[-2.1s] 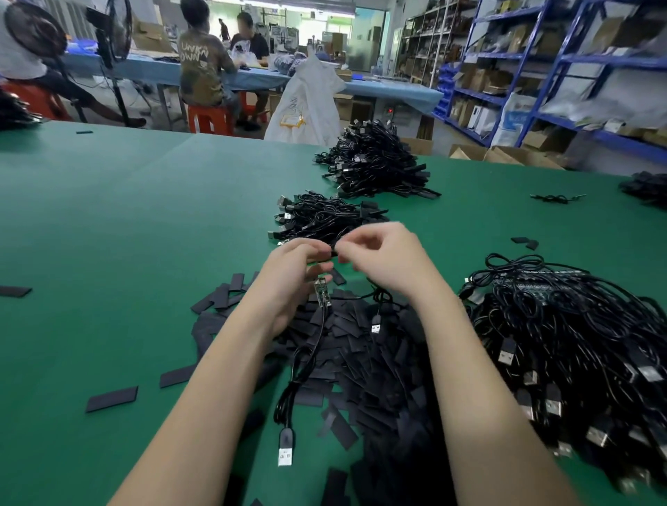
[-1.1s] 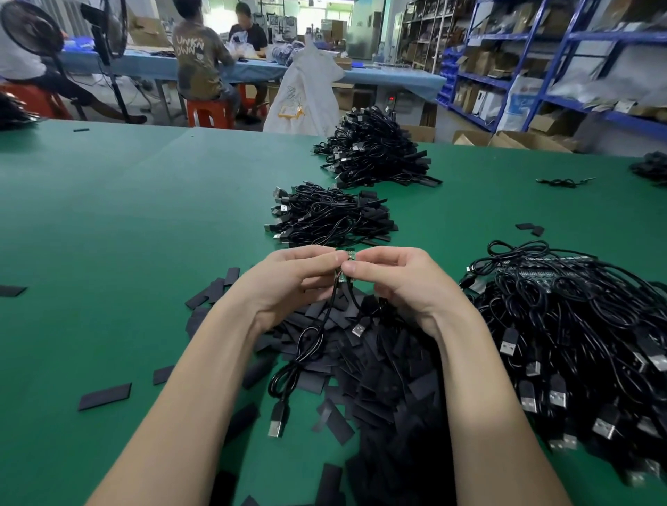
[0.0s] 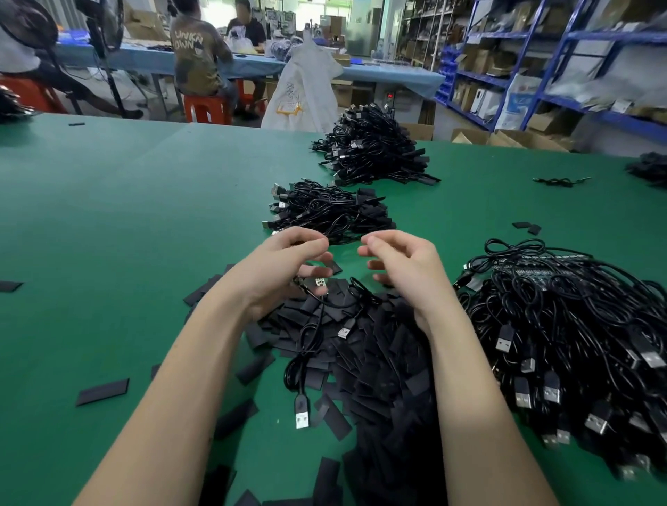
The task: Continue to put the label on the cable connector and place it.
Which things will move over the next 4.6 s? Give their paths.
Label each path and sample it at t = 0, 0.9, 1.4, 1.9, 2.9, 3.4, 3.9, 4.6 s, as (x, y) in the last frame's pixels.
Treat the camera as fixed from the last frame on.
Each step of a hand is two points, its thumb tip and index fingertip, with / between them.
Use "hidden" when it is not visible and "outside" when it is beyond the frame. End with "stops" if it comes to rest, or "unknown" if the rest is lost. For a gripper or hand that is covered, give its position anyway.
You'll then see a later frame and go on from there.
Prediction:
black USB cable with small circuit board: (356, 295) (363, 299) (338, 300) (338, 300) (373, 313) (367, 319) (354, 318) (357, 321)
flat black label sleeve: hidden hidden hidden hidden (375, 246) (383, 243) (381, 256) (380, 262)
left hand: (327, 241)/(330, 244) (341, 249)/(340, 249) (315, 260)/(309, 254) (313, 260)/(309, 256) (350, 278)/(354, 274) (352, 271)/(359, 268) (355, 283)/(363, 279) (359, 279)/(363, 277)
right hand: (368, 237)/(360, 239) (334, 247)/(343, 245) (326, 272)/(318, 270) (304, 286)/(313, 270) (368, 255)/(367, 237) (376, 246)/(381, 232) (376, 262)/(378, 244) (376, 269)/(377, 252)

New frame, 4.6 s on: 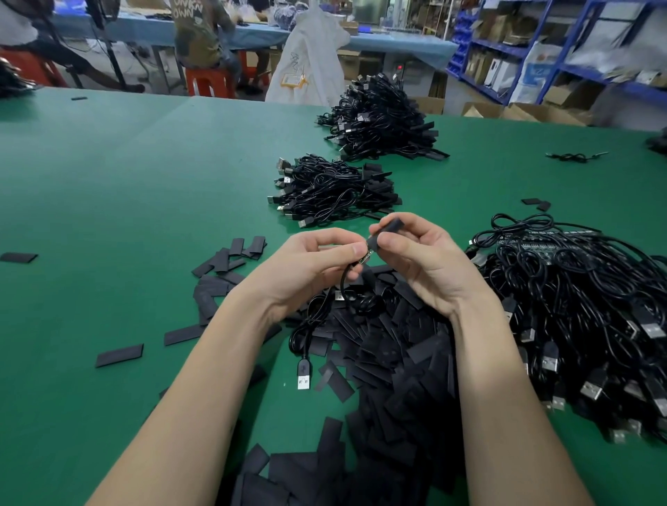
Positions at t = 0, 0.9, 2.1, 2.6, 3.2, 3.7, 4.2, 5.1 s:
black USB cable with small circuit board: (361, 292) (358, 279) (359, 282) (359, 278) (359, 275) (359, 273) (369, 257) (352, 179)
flat black label sleeve: (385, 234) (388, 214) (392, 214) (384, 211) (379, 208) (377, 213) (415, 194) hidden
left hand: (363, 252)/(367, 250) (370, 234)/(364, 228) (374, 235)/(369, 232) (368, 234)/(365, 226) (367, 227)/(361, 223) (367, 228)/(365, 222) (381, 210)/(385, 218) (361, 168)/(353, 152)
right hand: (380, 241)/(381, 224) (386, 212)/(386, 204) (385, 215)/(378, 208) (376, 213)/(369, 201) (378, 206)/(379, 189) (379, 208)/(382, 192) (445, 186)/(429, 185) (437, 207)/(420, 205)

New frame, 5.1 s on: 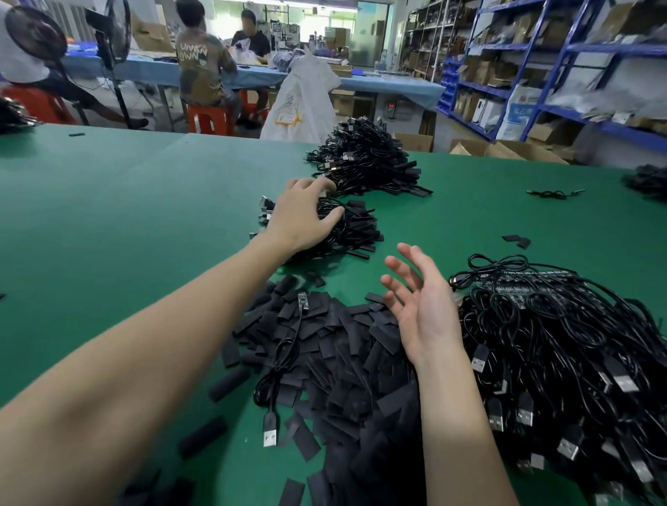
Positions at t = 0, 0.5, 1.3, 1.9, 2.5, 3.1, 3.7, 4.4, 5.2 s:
black USB cable with small circuit board: (279, 365) (279, 365) (274, 367) (269, 368) (268, 370) (272, 367) (276, 360) (279, 357) (292, 338)
flat black label sleeve: hidden hidden hidden (373, 305) (375, 303) (377, 288) (362, 264) (359, 272) (362, 262)
left hand: (340, 207)/(333, 192) (297, 268)/(302, 270) (297, 289)/(290, 302) (308, 301)/(309, 287) (310, 308)/(313, 297) (318, 306)/(318, 296) (329, 301)/(339, 286) (333, 299)/(340, 282) (347, 278)/(343, 278)
right hand: (410, 249)/(394, 246) (351, 265)/(344, 271) (308, 302)/(310, 297) (379, 306)/(375, 293) (378, 308)/(379, 299) (373, 294)/(375, 286) (357, 271)/(356, 259) (357, 276)/(352, 267) (359, 265)/(354, 260)

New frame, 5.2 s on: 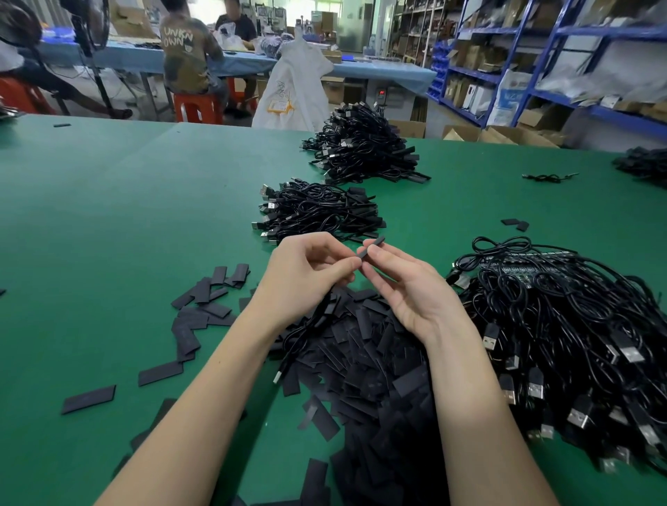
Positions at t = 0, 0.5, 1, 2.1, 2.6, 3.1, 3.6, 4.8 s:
right hand: (369, 250)/(363, 245) (370, 247)/(363, 242) (362, 250)/(356, 244) (364, 254)/(363, 258) (364, 253)/(360, 256) (361, 249)/(364, 241) (359, 235)/(367, 217) (372, 233)/(375, 219)

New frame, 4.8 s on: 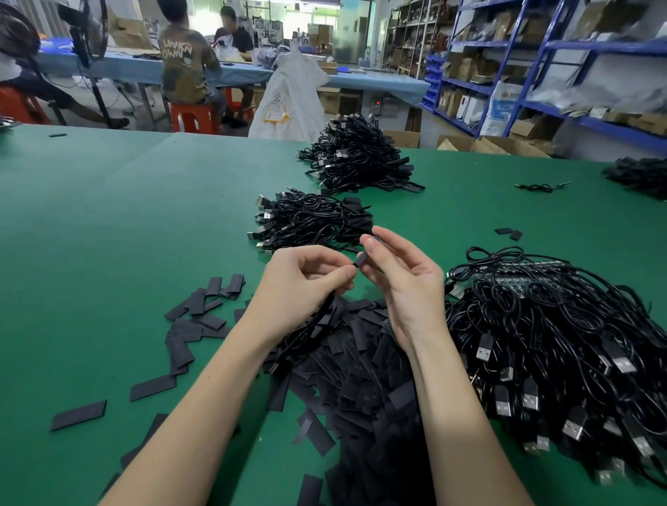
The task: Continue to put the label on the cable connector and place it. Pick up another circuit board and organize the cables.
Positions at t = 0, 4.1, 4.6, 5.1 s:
green circuit board strip with attached black cables: (520, 292) hidden (562, 222) (506, 203)

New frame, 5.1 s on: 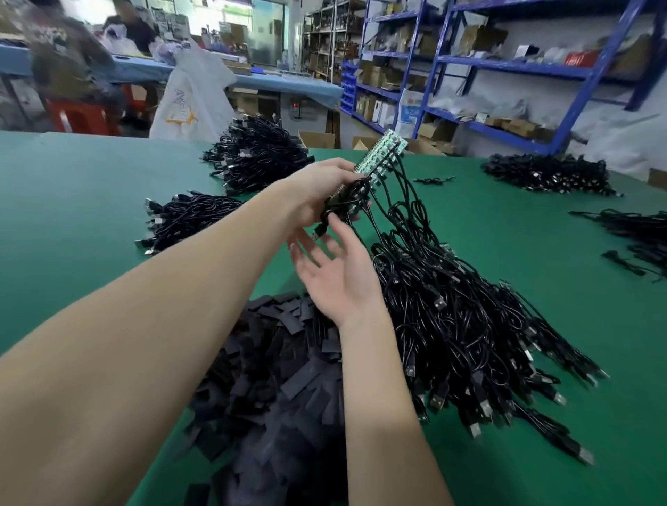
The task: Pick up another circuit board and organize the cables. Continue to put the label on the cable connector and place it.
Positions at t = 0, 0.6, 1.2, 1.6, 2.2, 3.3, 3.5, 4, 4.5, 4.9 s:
green circuit board strip with attached black cables: (375, 191) (301, 201) (242, 235) (223, 279) (210, 282) (202, 295) (192, 313) (183, 318) (190, 321) (189, 326)
left hand: (362, 183)/(363, 178) (291, 181)/(289, 182) (211, 216)/(207, 226) (203, 258)/(200, 269) (188, 254)/(196, 250) (172, 246)/(173, 264) (162, 258)/(151, 285) (200, 249)/(192, 273) (212, 250)/(219, 266) (226, 269)/(223, 275)
right hand: (325, 230)/(310, 233) (329, 216)/(318, 233) (340, 212)/(295, 226) (290, 237)/(290, 257) (232, 268)/(267, 251) (213, 258)/(220, 277) (200, 292)/(203, 309) (186, 292)/(187, 315) (222, 263)/(226, 265) (218, 273)/(221, 269)

